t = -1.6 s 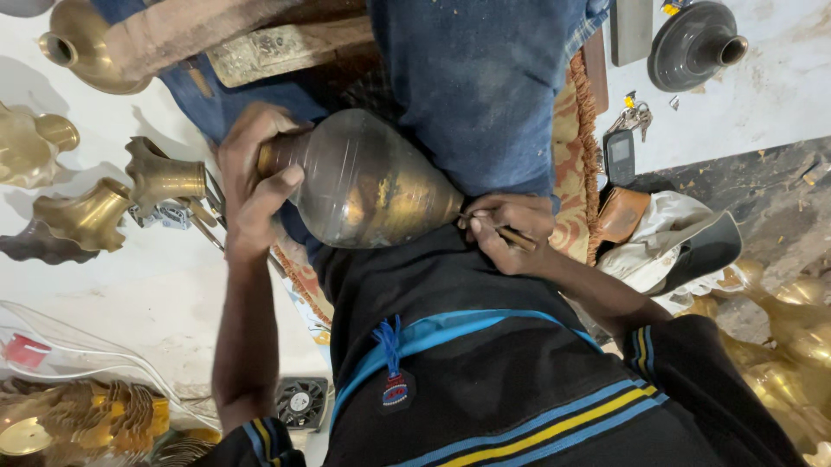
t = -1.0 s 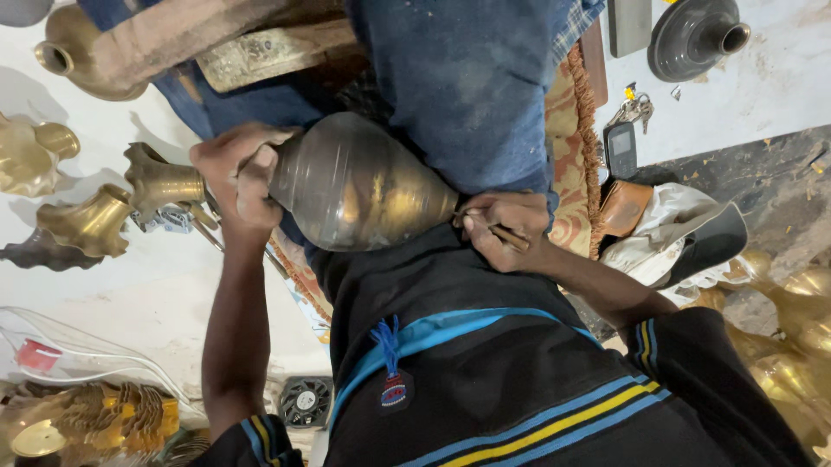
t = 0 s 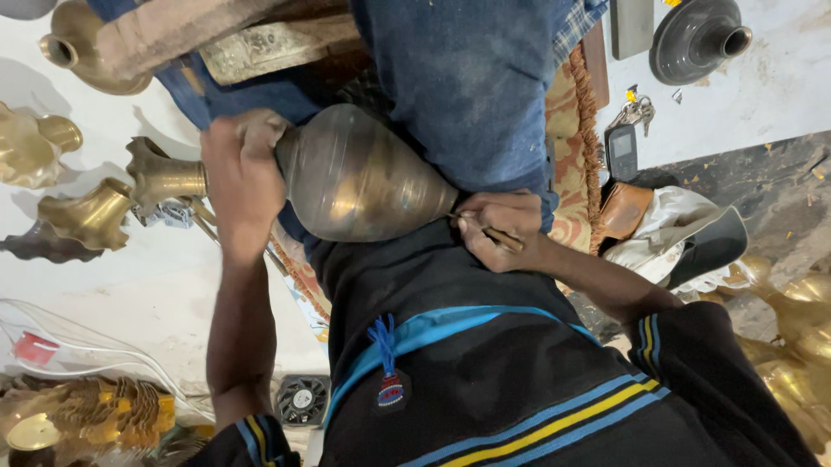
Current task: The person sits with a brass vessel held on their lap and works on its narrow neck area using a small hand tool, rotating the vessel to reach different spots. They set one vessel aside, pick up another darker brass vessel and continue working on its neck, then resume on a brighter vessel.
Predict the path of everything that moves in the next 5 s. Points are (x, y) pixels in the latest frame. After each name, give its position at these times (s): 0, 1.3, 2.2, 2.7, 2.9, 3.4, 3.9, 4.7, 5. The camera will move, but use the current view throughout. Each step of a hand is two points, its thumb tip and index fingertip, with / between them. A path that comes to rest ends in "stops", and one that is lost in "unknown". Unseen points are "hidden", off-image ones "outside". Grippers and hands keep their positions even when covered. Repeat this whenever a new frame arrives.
dark tarnished brass vessel: (360, 174) (359, 170) (363, 171) (359, 172) (363, 172) (359, 172) (358, 173) (70, 184) (6, 124)
thin pointed hand tool: (493, 232) (497, 230) (494, 231) (497, 227) (496, 230) (496, 228) (524, 217) (666, 7) outside
left hand: (268, 133)/(272, 137) (276, 130)/(287, 129) (272, 125)/(279, 136) (272, 141)/(291, 127) (269, 124)/(278, 119) (269, 134)/(288, 127) (263, 128)/(267, 148) outside outside
right hand: (465, 219)/(486, 228) (466, 214)/(490, 225) (466, 217)/(485, 226) (467, 211)/(487, 223) (466, 215)/(485, 226) (469, 211)/(492, 226) (506, 207)/(515, 203) outside outside

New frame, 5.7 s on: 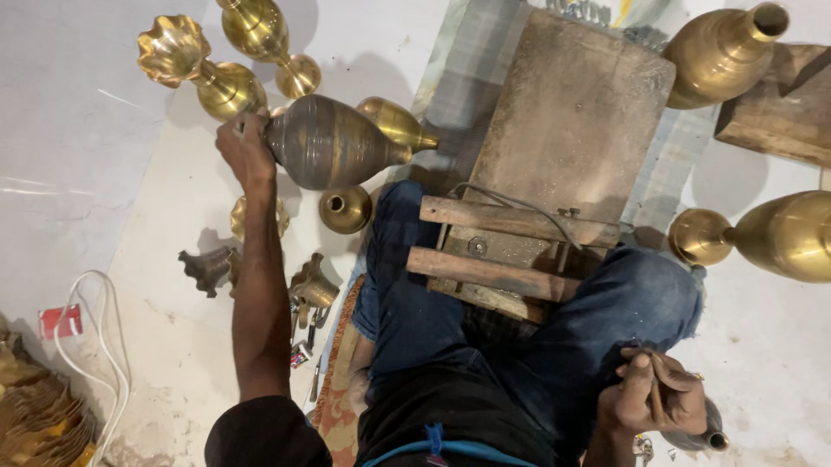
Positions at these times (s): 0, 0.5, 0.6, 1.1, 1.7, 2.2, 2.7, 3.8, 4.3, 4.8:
dark tarnished brass vessel: (330, 141) (395, 93) (414, 84) (454, 98) (442, 89) (460, 75) stops
thin pointed hand tool: (654, 388) (646, 386) (644, 392) (634, 418) (590, 394) (799, 346) outside outside outside outside
bright brass vase body: (789, 236) (789, 236) (789, 236) (789, 236) (789, 236) (789, 236) (787, 228) (771, 228) (771, 262) outside
flared brass vase base: (699, 237) (699, 237) (699, 237) (699, 237) (699, 237) (699, 237) (694, 238) (676, 236) (716, 216) (712, 182)
left hand: (260, 113)/(266, 124) (330, 65)/(337, 86) (354, 47)/(357, 72) (440, 53)/(432, 58) (422, 61)/(426, 49) (454, 53)/(459, 38) (679, 248)/(697, 212) (677, 263)/(715, 209) (657, 223)/(678, 192) (688, 220)/(759, 139)
right hand: (651, 356)/(650, 371) (647, 360)/(650, 371) (643, 365)/(645, 376) (630, 389)/(634, 394) (588, 376)/(591, 382) (805, 316)/(781, 305) outside (801, 225)/(827, 248) (815, 274)/(827, 304) outside

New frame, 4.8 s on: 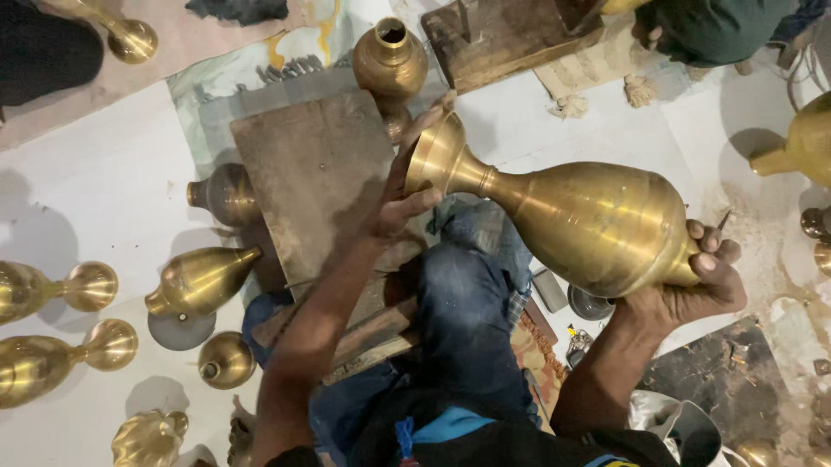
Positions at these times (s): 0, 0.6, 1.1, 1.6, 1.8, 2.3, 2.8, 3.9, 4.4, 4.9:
thin pointed hand tool: (721, 227) (803, 321) (761, 234) (738, 232) (728, 230) (757, 245) (779, 278) (752, 277) hidden hidden
bright brass vase body: (600, 227) (594, 285) (609, 216) (606, 223) (602, 214) (610, 231) (619, 236) (601, 259) (525, 380) (415, 391)
flared brass vase base: (444, 158) (427, 218) (443, 135) (447, 151) (456, 138) (457, 168) (450, 154) (483, 176) (483, 176) hidden
left hand: (442, 203)/(439, 118) (418, 159)/(442, 161) (375, 190)/(392, 117) (378, 105)/(433, 150) (439, 162)/(451, 100) (412, 107)/(461, 114) (449, 109)/(453, 129) (503, 145)/(480, 141) (508, 414)/(489, 280) (413, 443)/(385, 375)
right hand: (702, 259)/(718, 262) (699, 325)/(735, 326) (717, 263)/(734, 265) (709, 263)/(719, 270) (693, 254)/(704, 266) (708, 268)/(725, 277) (703, 293)/(756, 280) (657, 285)/(690, 300) (487, 353)/(481, 336) (444, 364)/(407, 363)

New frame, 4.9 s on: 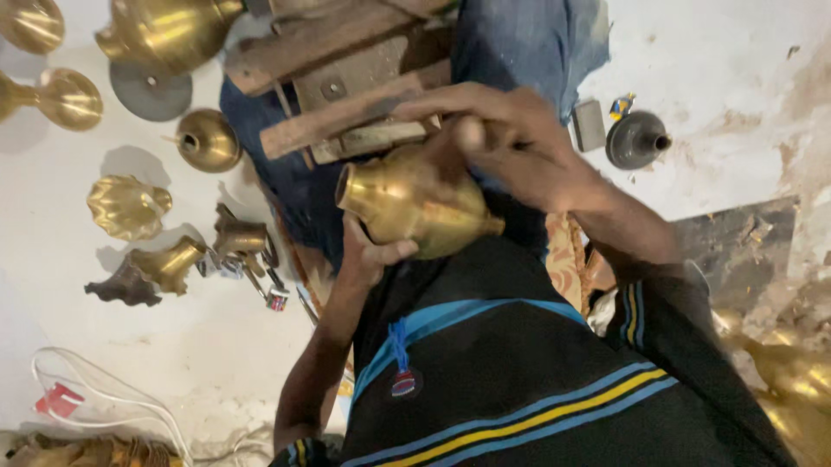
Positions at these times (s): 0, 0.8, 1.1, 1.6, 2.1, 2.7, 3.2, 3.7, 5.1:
thin pointed hand tool: hidden (526, 261) (528, 275) (536, 283) (528, 280) stops
bright brass vase body: (418, 201) (389, 231) (396, 241) (412, 246) (410, 237) (410, 237) (405, 238) (398, 244) (390, 245)
left hand: (410, 246)/(387, 180) (327, 244)/(329, 194) (334, 221)/(335, 201) (352, 207)/(338, 222) (348, 231)/(349, 206) (348, 218)/(351, 200) (338, 213)/(343, 205) (330, 217)/(330, 212) (322, 218)/(332, 210)
right hand: (474, 131)/(426, 123) (517, 252)/(516, 248) (510, 273)/(512, 265) (508, 277)/(516, 276) (507, 272)/(515, 277) (503, 270)/(514, 278) stops

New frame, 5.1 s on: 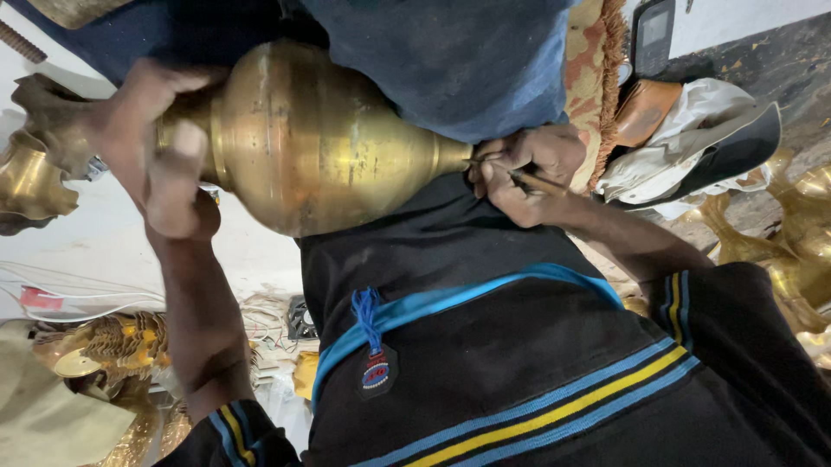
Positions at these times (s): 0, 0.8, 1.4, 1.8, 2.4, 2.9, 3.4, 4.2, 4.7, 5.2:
thin pointed hand tool: (523, 178) (521, 179) (523, 177) (520, 181) (522, 173) (519, 183) (525, 173) (526, 172) (525, 177) (536, 163)
bright brass vase body: (318, 140) (316, 134) (317, 129) (317, 128) (314, 124) (318, 127) (318, 120) (314, 119) (319, 124) (323, 118)
left hand: (181, 125)/(205, 90) (169, 102)/(193, 110) (195, 135)/(210, 76) (184, 104)/(211, 97) (188, 128)/(207, 66) (172, 91)/(201, 103) (195, 123)/(212, 73) (198, 119)/(207, 78) (168, 99)/(202, 82) (207, 111)/(203, 74)
right hand: (484, 161)/(507, 170) (484, 161)/(513, 171) (487, 158)/(509, 170) (486, 160)/(511, 173) (489, 155)/(508, 165) (485, 164)/(516, 174) (491, 156)/(513, 165) (492, 159)/(511, 161) (485, 159)/(510, 171) (507, 157)/(521, 151)

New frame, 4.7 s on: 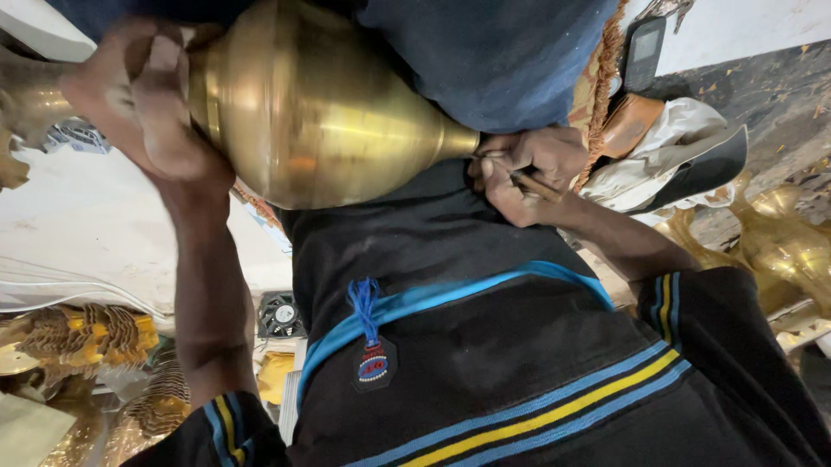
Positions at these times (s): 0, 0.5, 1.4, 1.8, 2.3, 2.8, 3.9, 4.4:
thin pointed hand tool: (522, 178) (534, 164) (546, 183) (528, 180) (517, 188) (513, 192) (518, 189) (517, 184)
bright brass vase body: (319, 106) (324, 101) (339, 108) (335, 113) (326, 116) (326, 111) (331, 102) (326, 102)
left hand: (158, 62)/(194, 49) (201, 79)/(195, 41) (193, 56)/(208, 82) (216, 147)/(212, 52) (205, 121)/(203, 45) (189, 63)/(214, 78) (198, 61)/(214, 63) (199, 82)/(217, 28)
right hand: (484, 157)/(507, 170) (505, 157)/(519, 152) (515, 164)/(532, 156) (494, 161)/(514, 158) (483, 160)/(505, 162) (474, 163)/(512, 173) (484, 158)/(512, 168) (484, 158)/(507, 160)

